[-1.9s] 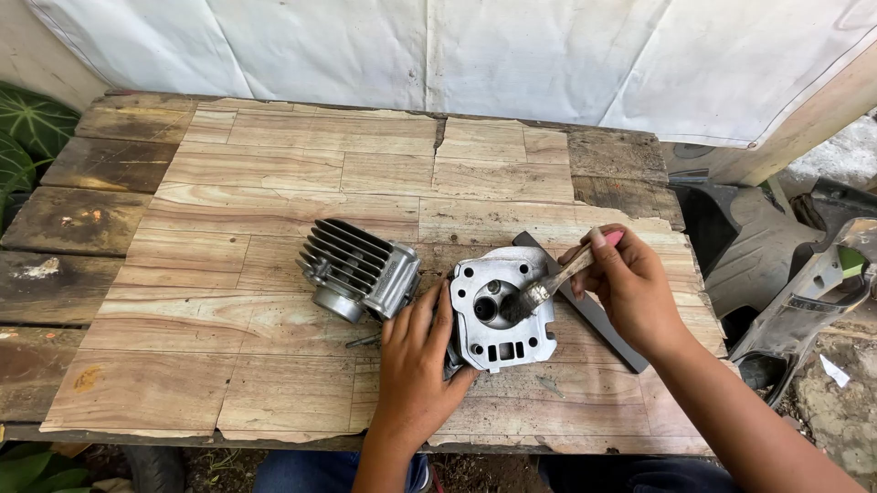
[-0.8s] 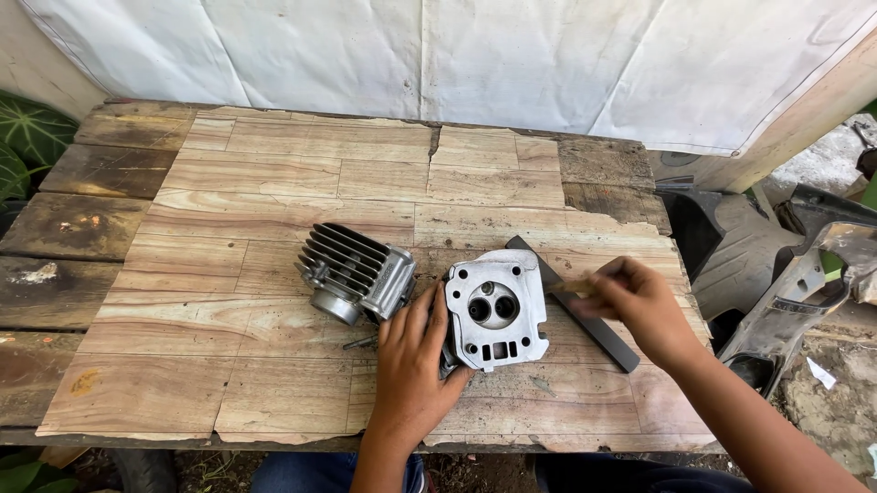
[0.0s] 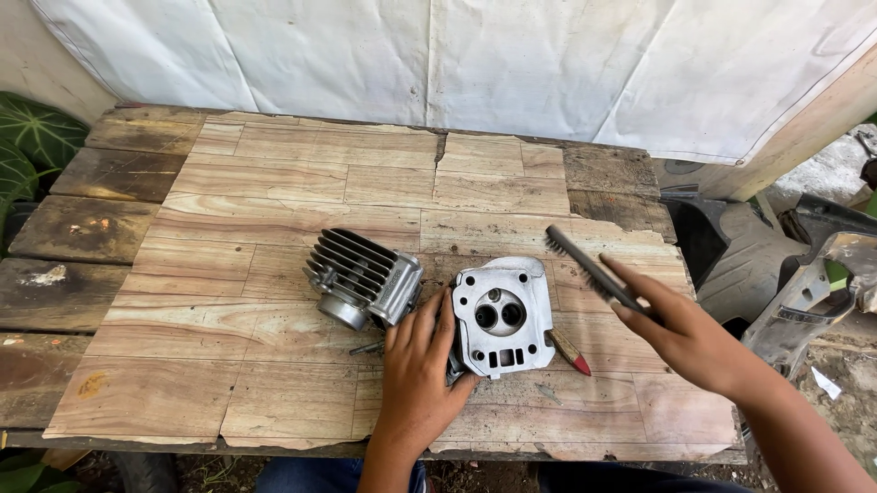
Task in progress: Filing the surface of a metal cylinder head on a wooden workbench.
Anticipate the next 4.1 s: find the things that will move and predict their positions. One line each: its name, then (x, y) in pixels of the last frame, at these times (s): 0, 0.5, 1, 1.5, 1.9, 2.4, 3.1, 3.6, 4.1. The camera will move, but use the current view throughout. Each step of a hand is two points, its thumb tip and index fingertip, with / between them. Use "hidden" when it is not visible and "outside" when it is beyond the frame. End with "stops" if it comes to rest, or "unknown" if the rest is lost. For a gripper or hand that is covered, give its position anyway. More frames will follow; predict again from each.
flat dark gray wire brush: (603, 281) (569, 340) (572, 343) (572, 348) (569, 352) (561, 288) (551, 305) (531, 297) (508, 271)
right hand: (622, 310)/(605, 257) (615, 371)/(568, 330) (609, 372)/(563, 334) (606, 374)/(565, 336) (607, 377)/(564, 340) (575, 312)/(553, 271) (564, 329)/(533, 291) (548, 321)/(520, 285) (521, 300)/(501, 252)

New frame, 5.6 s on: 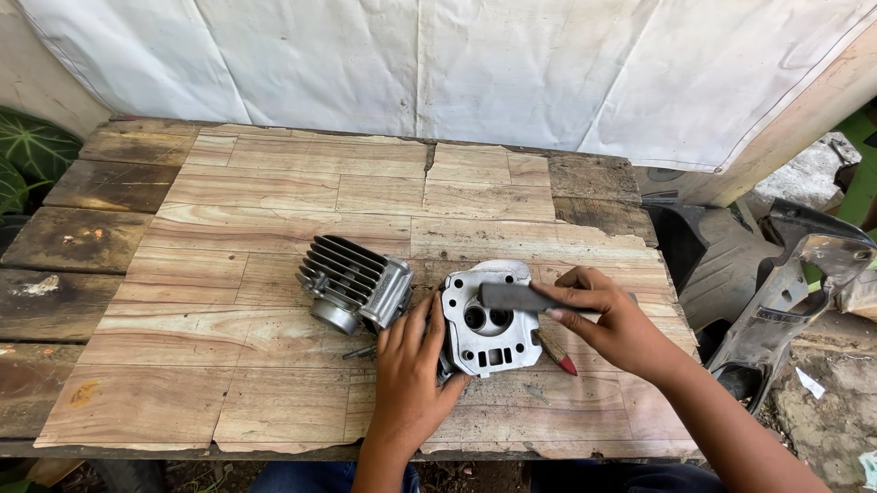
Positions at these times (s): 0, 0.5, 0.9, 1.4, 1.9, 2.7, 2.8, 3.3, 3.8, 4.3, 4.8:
flat dark gray wire brush: (558, 300) (558, 318) (554, 361) (553, 354) (533, 262) (498, 258) (518, 253) (543, 312) (528, 283) (526, 271) (537, 307)
right hand: (551, 319)/(531, 290) (553, 341)/(528, 314) (559, 386)/(532, 369) (557, 380)/(530, 359) (533, 284)/(527, 247) (507, 278)/(489, 242) (526, 274)/(511, 240) (553, 340)/(527, 298) (535, 316)/(520, 278) (525, 300)/(516, 254) (541, 337)/(521, 282)

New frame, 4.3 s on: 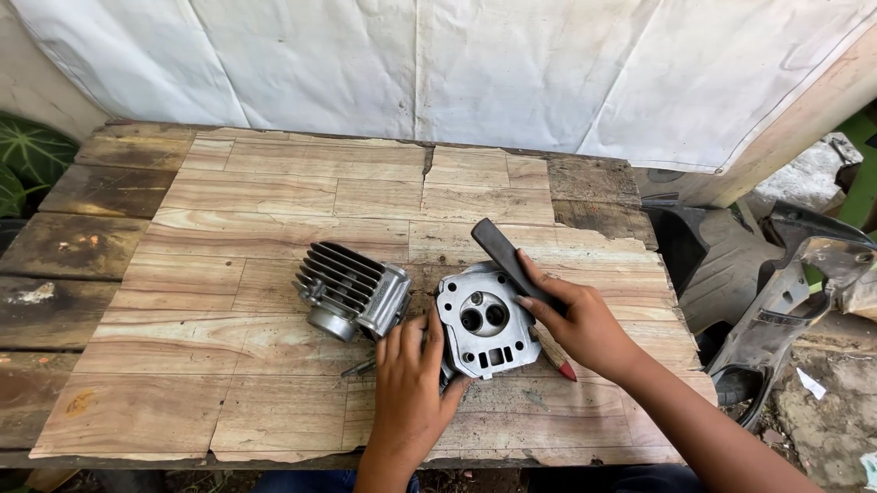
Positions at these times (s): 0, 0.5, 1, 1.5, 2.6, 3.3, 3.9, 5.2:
flat dark gray wire brush: (525, 277) (536, 314) (548, 324) (557, 293) (494, 258) (524, 262) (543, 308) (549, 337)
right hand: (524, 307)/(515, 259) (540, 343)/(520, 288) (551, 353)/(527, 303) (558, 325)/(549, 275) (500, 285)/(493, 245) (533, 300)/(525, 245) (549, 335)/(542, 329) (555, 365)/(564, 371)

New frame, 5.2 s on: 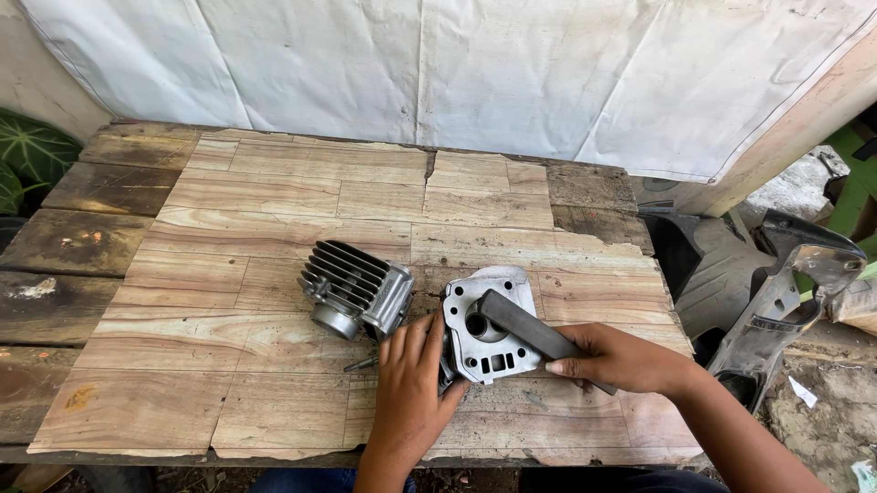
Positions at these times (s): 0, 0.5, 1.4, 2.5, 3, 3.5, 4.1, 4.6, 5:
flat dark gray wire brush: (548, 341) (532, 289) (515, 289) (497, 326) (496, 310) (501, 328) (516, 321) (522, 277) (475, 274)
left hand: (471, 379)/(440, 311) (469, 382)/(441, 312) (471, 381)/(441, 313) (470, 380)/(445, 331) (472, 378)/(441, 320) (472, 379)/(443, 326) (474, 379)/(450, 320) (475, 382)/(443, 313) (474, 381)/(444, 311)
right hand: (554, 369)/(563, 375) (542, 319)/(529, 260) (528, 314)/(507, 278) (518, 346)/(486, 318) (514, 333)/(490, 299) (514, 348)/(486, 318) (535, 342)/(507, 310) (536, 305)/(522, 263) (496, 310)/(486, 265)

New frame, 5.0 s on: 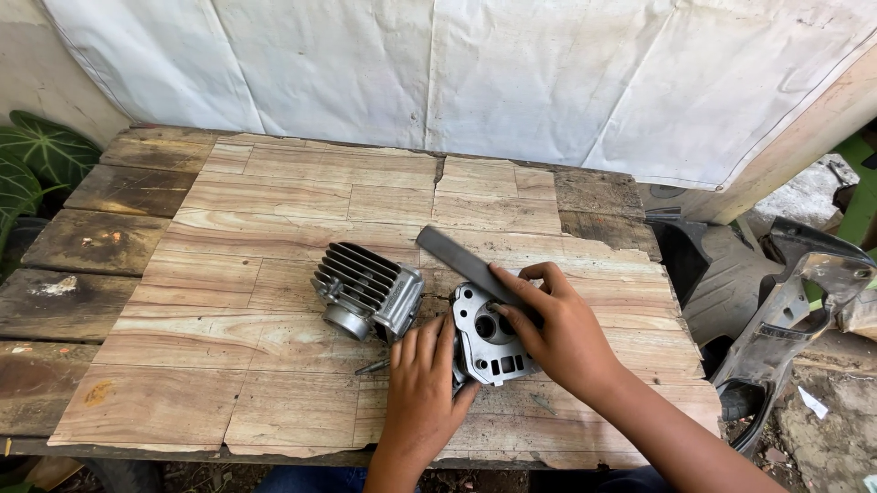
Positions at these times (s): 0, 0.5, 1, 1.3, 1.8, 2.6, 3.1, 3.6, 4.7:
flat dark gray wire brush: (484, 275) (461, 312) (480, 275) (471, 290) (506, 266) (490, 267) (485, 265) (521, 271) (529, 279)
right hand: (505, 311)/(495, 267) (490, 344)/(466, 299) (498, 308)/(490, 264) (490, 320)/(481, 276) (515, 296)/(512, 255) (509, 303)/(498, 255) (503, 297)/(495, 255) (541, 306)/(526, 259) (548, 307)/(529, 264)

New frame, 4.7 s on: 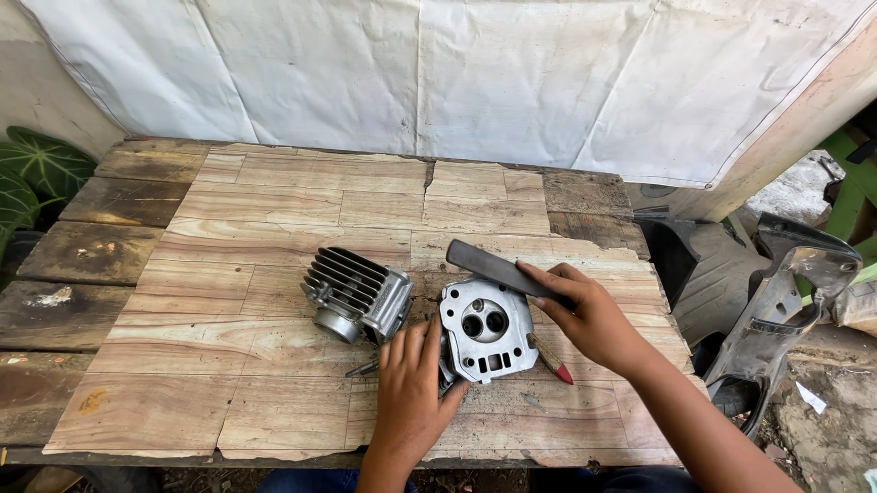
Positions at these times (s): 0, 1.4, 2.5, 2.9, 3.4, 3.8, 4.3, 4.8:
flat dark gray wire brush: (518, 278) (529, 285) (468, 270) (504, 268) (536, 321) (522, 286) (457, 270) (518, 266)
right hand: (536, 305)/(517, 263) (553, 313)/(528, 269) (493, 300)/(477, 255) (526, 302)/(508, 254) (563, 347)/(530, 309) (538, 316)/(522, 271) (482, 296)/(468, 258) (539, 298)/(525, 255)

